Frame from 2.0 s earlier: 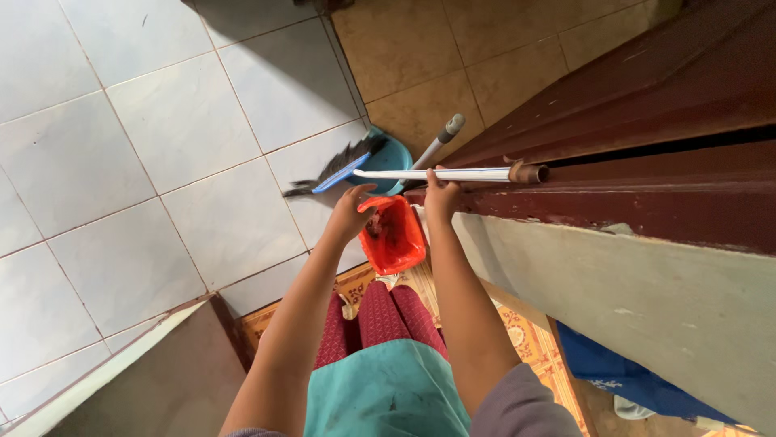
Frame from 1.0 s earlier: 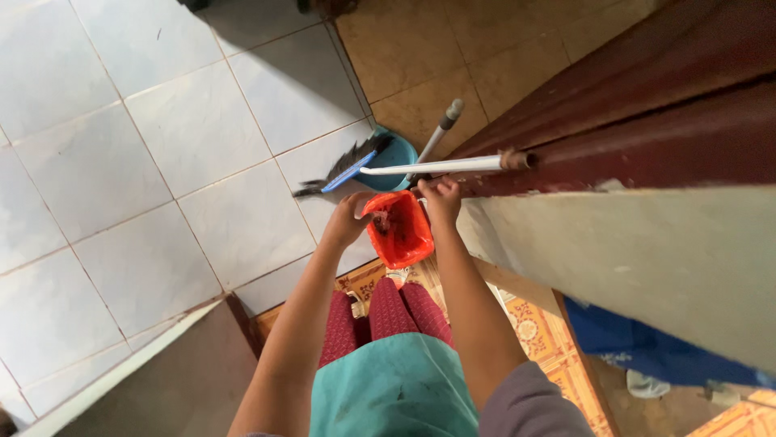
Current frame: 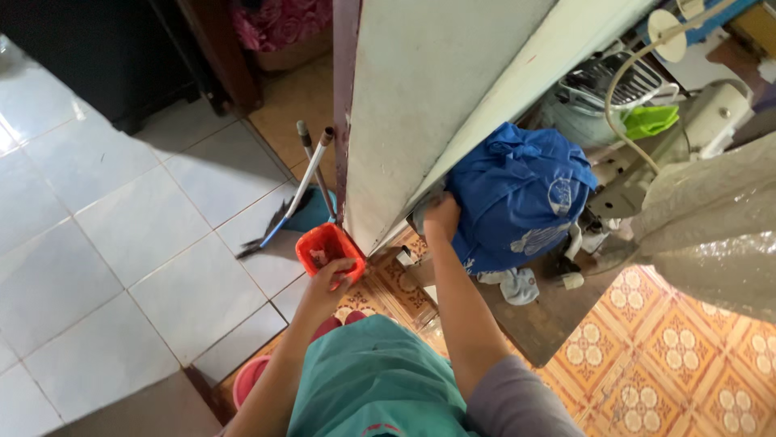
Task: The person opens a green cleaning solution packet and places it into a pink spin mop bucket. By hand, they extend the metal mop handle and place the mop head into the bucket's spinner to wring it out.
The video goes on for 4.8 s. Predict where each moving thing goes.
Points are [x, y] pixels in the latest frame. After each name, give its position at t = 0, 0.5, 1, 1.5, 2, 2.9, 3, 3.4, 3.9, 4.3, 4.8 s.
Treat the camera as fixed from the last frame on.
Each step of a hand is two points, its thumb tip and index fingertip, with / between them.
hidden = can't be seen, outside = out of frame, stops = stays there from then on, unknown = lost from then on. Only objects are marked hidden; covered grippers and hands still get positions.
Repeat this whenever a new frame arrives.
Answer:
green cleaning solution packet: hidden [446, 240] [441, 278] [427, 272] [421, 282] [403, 281] [407, 270] [410, 279] [376, 369] [349, 388] [338, 377]
clear plastic bag: [424, 209] [457, 230] [455, 263] [439, 267] [421, 272] [419, 298] [421, 309] [414, 335] [397, 431] outside outside
left hand: [349, 279]/[352, 261] [414, 259]/[409, 232] [421, 234]/[421, 226] [412, 226]/[429, 218] [414, 242]/[428, 228] [363, 242]/[382, 233] [363, 260]/[390, 238] [414, 308]/[405, 288] [382, 399]/[373, 392] outside outside
right hand: [434, 194]/[439, 196] [487, 221]/[479, 219] [502, 263]/[491, 250] [498, 277]/[489, 243] [431, 269]/[426, 265] [428, 258]/[437, 253] [432, 250]/[444, 252] [423, 249]/[430, 245] [379, 358]/[377, 358] [350, 382]/[350, 377] [340, 373]/[344, 369]

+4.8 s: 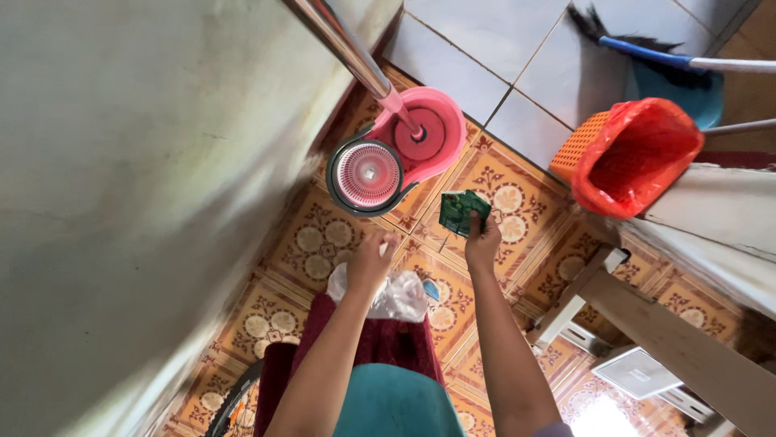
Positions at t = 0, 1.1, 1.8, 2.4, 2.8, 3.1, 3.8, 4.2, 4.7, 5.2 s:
green cleaning solution packet: [463, 212] [442, 181] [451, 180] [442, 175] [441, 175] [442, 174] [491, 233] [571, 299] [671, 436] [579, 411]
clear plastic bag: [386, 293] [379, 263] [383, 260] [385, 257] [385, 258] [385, 259] [395, 242] [443, 304] outside hidden
left hand: [397, 243]/[395, 242] [406, 237]/[403, 233] [407, 237]/[404, 231] [408, 235]/[406, 231] [408, 237]/[406, 233] [407, 237]/[404, 232] [396, 239]/[404, 234] [448, 284]/[481, 265] unknown
right hand: [475, 216]/[472, 215] [450, 179]/[452, 180] [459, 180]/[456, 179] [451, 174]/[452, 178] [449, 174]/[452, 177] [450, 174]/[452, 176] [499, 240]/[495, 232] [584, 321]/[587, 304] outside/[671, 424] [525, 418]/[507, 393]

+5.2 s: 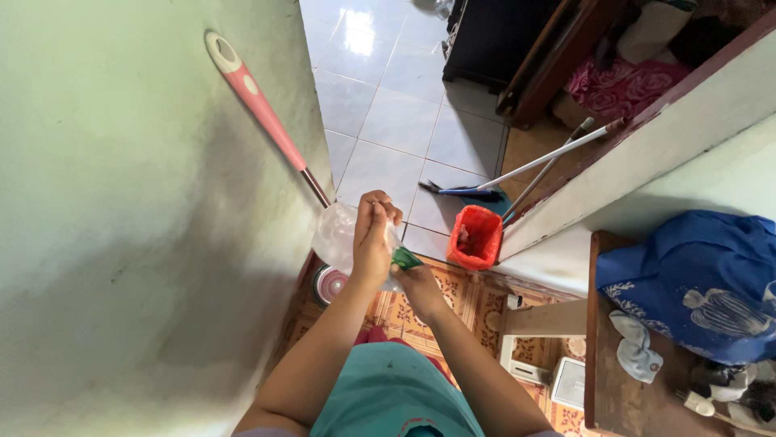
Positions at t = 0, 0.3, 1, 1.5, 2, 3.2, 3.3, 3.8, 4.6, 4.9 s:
green cleaning solution packet: [405, 259] [398, 268] [373, 277] [349, 285] [361, 270] hidden hidden hidden hidden hidden
clear plastic bag: [352, 243] [371, 276] [322, 280] [336, 274] [359, 254] [553, 260] [568, 250] [568, 261] [587, 239] [592, 242]
left hand: [379, 204]/[389, 201] [383, 215]/[392, 213] [374, 226]/[383, 227] [359, 220]/[371, 222] [374, 218]/[386, 222] [562, 255]/[566, 206] [570, 252]/[570, 213] [560, 281]/[561, 246] [580, 245]/[578, 241] [589, 250]/[584, 243]
right hand: [393, 268]/[386, 264] [402, 266]/[409, 266] [356, 291]/[352, 278] [362, 282]/[364, 275] [373, 272]/[379, 274] [614, 242]/[604, 241] [631, 233]/[621, 234] [623, 240]/[621, 240] [664, 221]/[663, 212] [665, 226]/[665, 219]

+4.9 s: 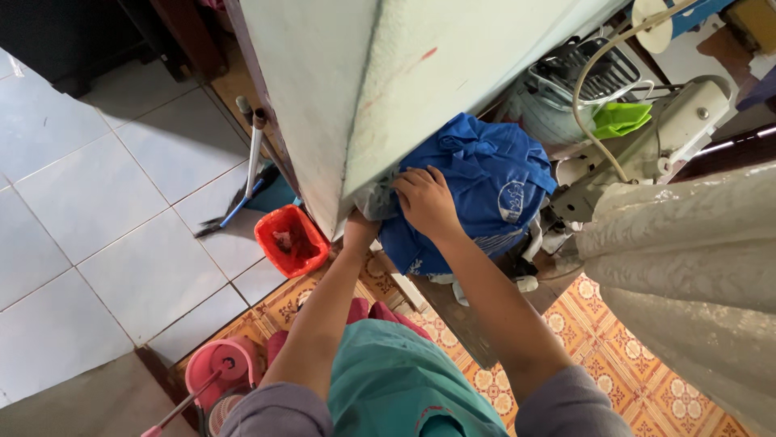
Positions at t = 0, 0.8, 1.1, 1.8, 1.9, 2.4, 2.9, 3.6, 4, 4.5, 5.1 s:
clear plastic bag: [380, 198] [399, 188] stops
pink-handled spin mop: [164, 422] [164, 422] [164, 422] [91, 436] [94, 411] [58, 356] [55, 369] [63, 361] [125, 351] outside outside
left hand: [383, 210]/[376, 202] [263, 307]/[234, 303] outside outside outside outside [176, 436]/[165, 429] [207, 409]/[201, 402] [194, 407]/[187, 399] outside outside
right hand: [399, 191]/[395, 183] [296, 267]/[283, 262] [181, 406]/[165, 411] outside outside [69, 423]/[61, 398] [224, 350]/[226, 334] [91, 357]/[100, 349] [160, 311]/[163, 317] [150, 386]/[176, 390] outside

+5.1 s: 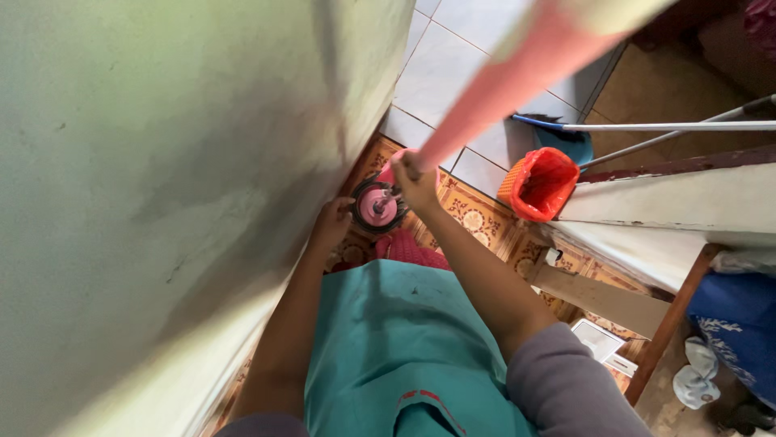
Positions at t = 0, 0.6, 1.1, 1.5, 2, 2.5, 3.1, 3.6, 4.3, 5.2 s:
clear plastic bag: [744, 261] [744, 261] [744, 261] [744, 261] [744, 261] [744, 261] [744, 261] [757, 228] [751, 234] [724, 229]
pink-handled spin mop: [410, 168] [357, 152] [354, 177] [333, 158] [335, 149] [336, 144] [318, 144] stops
left hand: [348, 214]/[351, 201] [365, 207]/[367, 192] [378, 199]/[382, 191] [352, 186]/[357, 164] [348, 183]/[352, 158] [388, 184]/[393, 160] [559, 192]/[572, 181] [749, 233]/[745, 212] [747, 223]/[731, 221] [704, 233]/[694, 229]
right hand: [392, 161]/[394, 168] [353, 159]/[357, 148] [371, 171]/[357, 142] [483, 208]/[496, 186] [488, 197]/[499, 179] [517, 215]/[527, 198] [762, 291]/outside [730, 234]/[725, 243] [741, 250]/[726, 247] [757, 236]/[746, 247]

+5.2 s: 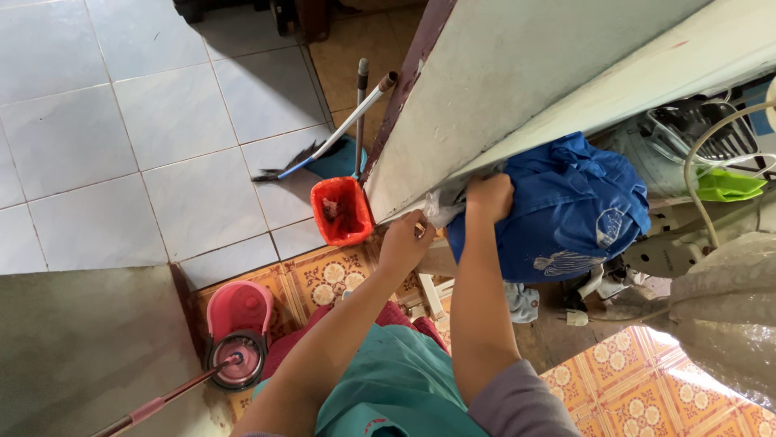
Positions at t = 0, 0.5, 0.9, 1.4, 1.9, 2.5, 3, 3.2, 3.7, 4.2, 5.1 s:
green cleaning solution packet: hidden [443, 219] [353, 281] [258, 398] [270, 374] [262, 365] [284, 350] [285, 346] [284, 352] [284, 347] [283, 344]
clear plastic bag: [446, 202] [436, 242] [350, 291] [307, 346] [313, 377] [297, 397] [331, 385] [335, 382] [321, 380] [329, 382] [327, 379]
left hand: [430, 228]/[424, 227] [406, 264]/[391, 222] [360, 318]/[350, 288] [304, 382]/[297, 371] [307, 413]/[297, 405] [285, 380]/[246, 364] [297, 363]/[303, 354] [299, 360]/[307, 351] [291, 363]/[283, 353] [296, 360]/[297, 354] [291, 360]/[295, 353]
right hand: [480, 172]/[486, 182] [457, 219]/[453, 222] [356, 294]/[364, 289] [276, 376]/[274, 370] [282, 365]/[280, 363] [265, 356]/[265, 353] [259, 332]/[262, 329] [257, 326]/[260, 325] [279, 337]/[279, 335] [266, 327]/[270, 325] [267, 321]/[271, 318]

